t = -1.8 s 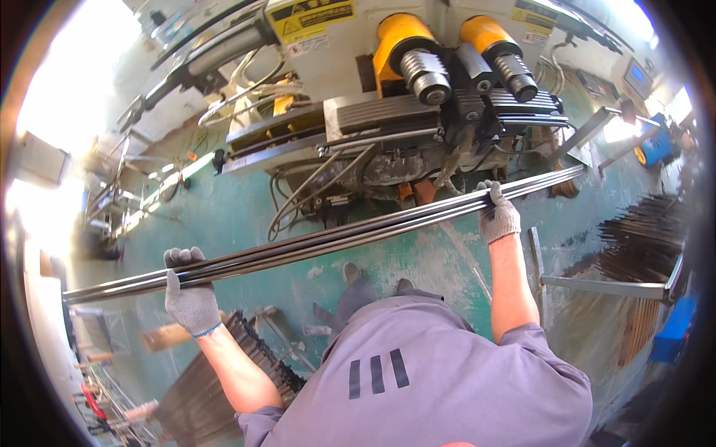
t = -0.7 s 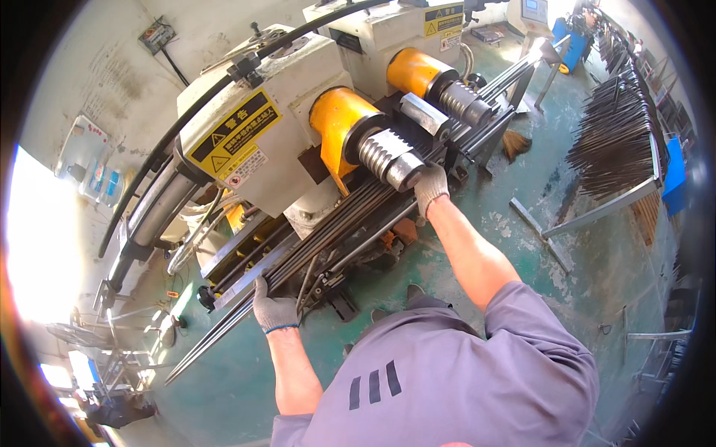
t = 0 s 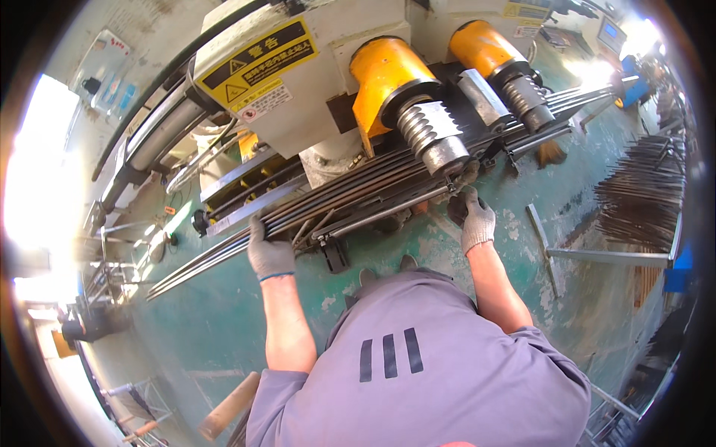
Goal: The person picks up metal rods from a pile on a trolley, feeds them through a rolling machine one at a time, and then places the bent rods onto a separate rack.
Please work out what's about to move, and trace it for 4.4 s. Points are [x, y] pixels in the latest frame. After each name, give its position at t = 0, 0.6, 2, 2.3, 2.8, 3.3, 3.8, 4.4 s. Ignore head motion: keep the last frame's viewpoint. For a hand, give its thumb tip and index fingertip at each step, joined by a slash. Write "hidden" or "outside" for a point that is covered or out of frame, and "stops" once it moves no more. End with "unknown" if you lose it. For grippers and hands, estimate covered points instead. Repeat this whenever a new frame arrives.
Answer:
bundle of metal rods: [375, 184] [371, 186] [279, 223] [307, 211] [378, 186] [391, 220] [371, 182] [377, 164]
left hand: [248, 221]/[256, 211] [268, 214]/[272, 205] [160, 291]/[165, 284] [162, 285]/[165, 275] [159, 293]/[166, 279] [310, 262]/[310, 257] [302, 230]/[314, 223] [249, 252]/[259, 244]
right hand: [472, 187]/[461, 191] [471, 206]/[465, 213] [448, 262]/[447, 265] [441, 264]/[439, 268] [432, 255]/[432, 258] [467, 232]/[471, 233] [455, 250]/[460, 262] [473, 208]/[473, 204]

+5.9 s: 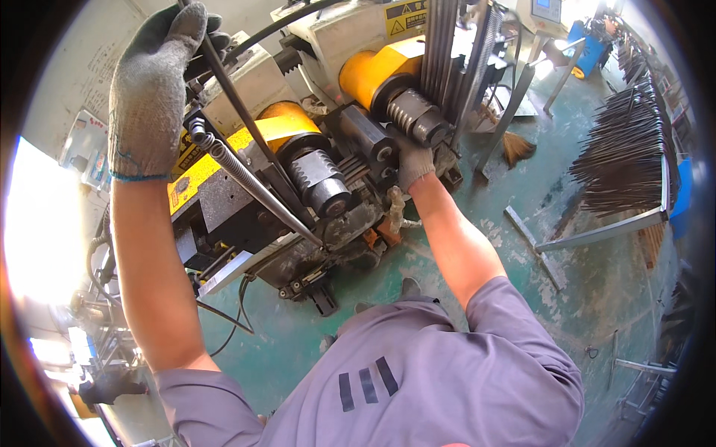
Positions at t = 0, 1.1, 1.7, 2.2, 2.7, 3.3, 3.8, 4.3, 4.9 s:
bundle of metal rods: [356, 170] [360, 167] [358, 172] [360, 177] [361, 175] [369, 178] [549, 243] [662, 248] hidden
left hand: [200, 12]/[202, 20] [232, 26]/[229, 29] [184, 19]/[196, 26] [190, 73]/[190, 59] [191, 77]/[186, 58] [185, 103]/[178, 87] [363, 296]/[345, 266] [542, 278]/[544, 269] [582, 259]/[577, 253]
right hand: [393, 130]/[395, 123] [392, 127]/[396, 121] [390, 129]/[393, 120] [388, 146]/[388, 140] [387, 150]/[383, 140] [381, 169]/[379, 160] [538, 215]/[538, 213] [671, 222]/[672, 223] [669, 161]/[669, 166]

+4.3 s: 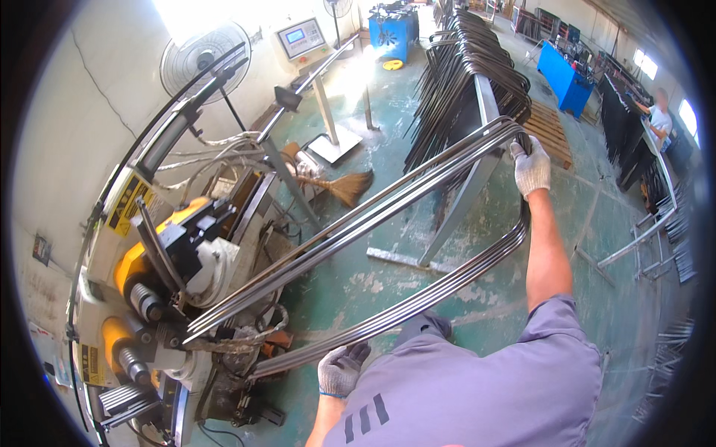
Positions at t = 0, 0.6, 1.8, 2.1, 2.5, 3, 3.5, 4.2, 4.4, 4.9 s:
left hand: [342, 350]/[348, 337] [401, 293]/[395, 288] unknown
right hand: [514, 144]/[520, 141] [485, 74]/[491, 78] [325, 412]/[321, 407] outside outside outside outside outside outside outside

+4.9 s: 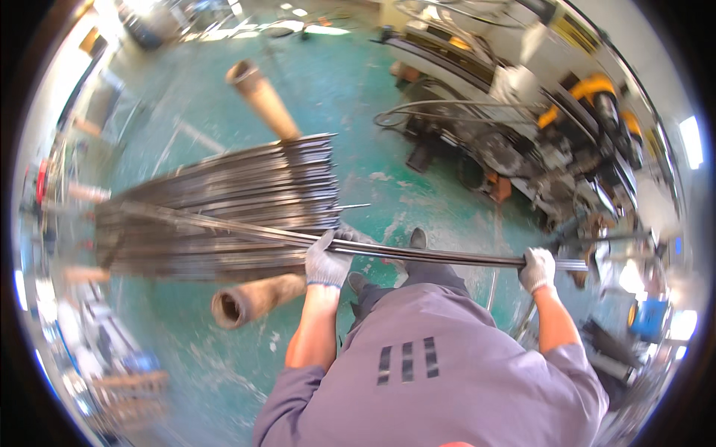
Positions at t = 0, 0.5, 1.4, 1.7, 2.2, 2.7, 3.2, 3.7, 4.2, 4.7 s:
bundle of metal rods: [313, 241] [480, 183] [561, 105] [556, 114] [555, 114] [547, 118] [555, 103] [514, 88] [501, 79] [521, 97]
left hand: [330, 233]/[336, 230] [420, 126]/[419, 123] [464, 29]/[469, 30] [495, 52]/[499, 54] [481, 42]/[486, 44] [474, 39]/[480, 42] [526, 68]/[527, 73] [390, 6]/[402, 10] [379, 9]/[376, 6] [377, 5]/[378, 7]
right hand: [529, 261]/[528, 262] [549, 224]/[542, 211] [605, 149]/[603, 148] [585, 161]/[584, 161] [583, 156]/[583, 155] [589, 176]/[583, 176] [569, 172]/[565, 173] [544, 228]/[540, 230] [529, 227]/[524, 227] [527, 194]/[523, 197]

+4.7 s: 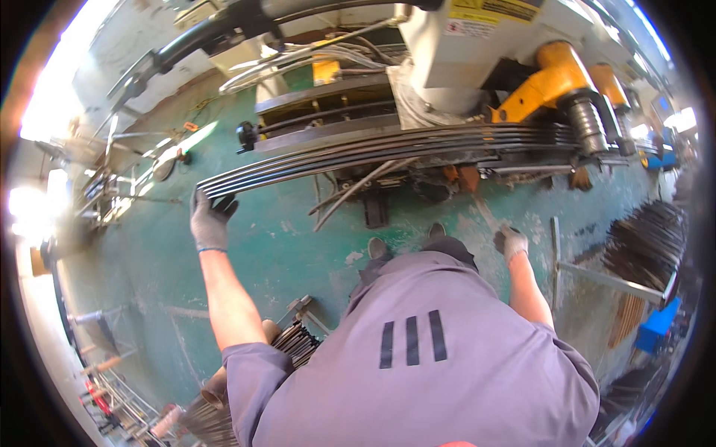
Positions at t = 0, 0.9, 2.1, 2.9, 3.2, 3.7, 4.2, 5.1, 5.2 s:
bundle of metal rods: [447, 141] [495, 181] [521, 127] [620, 151] [617, 148] [615, 150] [611, 144] [604, 140] [603, 141]
left hand: [201, 191]/[205, 182] [425, 179]/[420, 171] [387, 145]/[399, 122] unknown
right hand: [504, 225]/[501, 228] [533, 202]/[532, 205] [591, 155]/[588, 149] [602, 134]/[596, 126] [600, 124]/[597, 117] [600, 125]/[596, 118] [593, 122]/[590, 116] [582, 119]/[582, 113] [578, 120]/[576, 115]

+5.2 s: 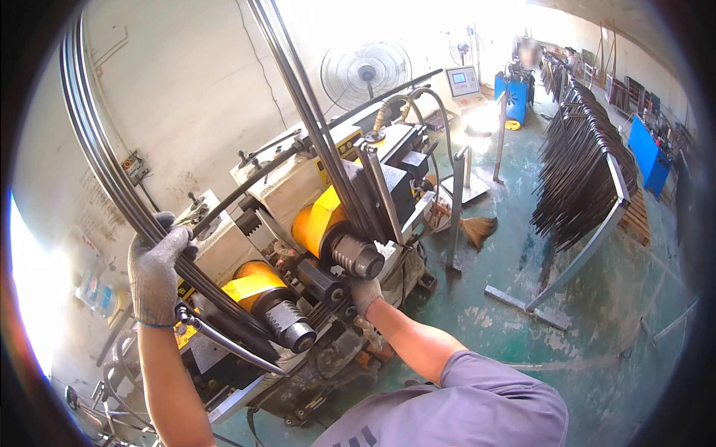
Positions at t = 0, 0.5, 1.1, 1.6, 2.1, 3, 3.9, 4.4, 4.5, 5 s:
bundle of metal rods: [318, 311] [321, 311] [321, 310] [357, 314] [599, 271] hidden hidden hidden hidden hidden
left hand: [178, 229]/[174, 221] [178, 249]/[171, 233] [174, 252]/[166, 238] [139, 310]/[140, 298] [433, 374]/[431, 356] [551, 339]/[542, 338] unknown
right hand: [341, 277]/[341, 271] [345, 284]/[343, 281] [344, 288]/[345, 281] [359, 297]/[357, 291] [596, 243]/[597, 240] [597, 217]/[596, 216] outside outside outside outside

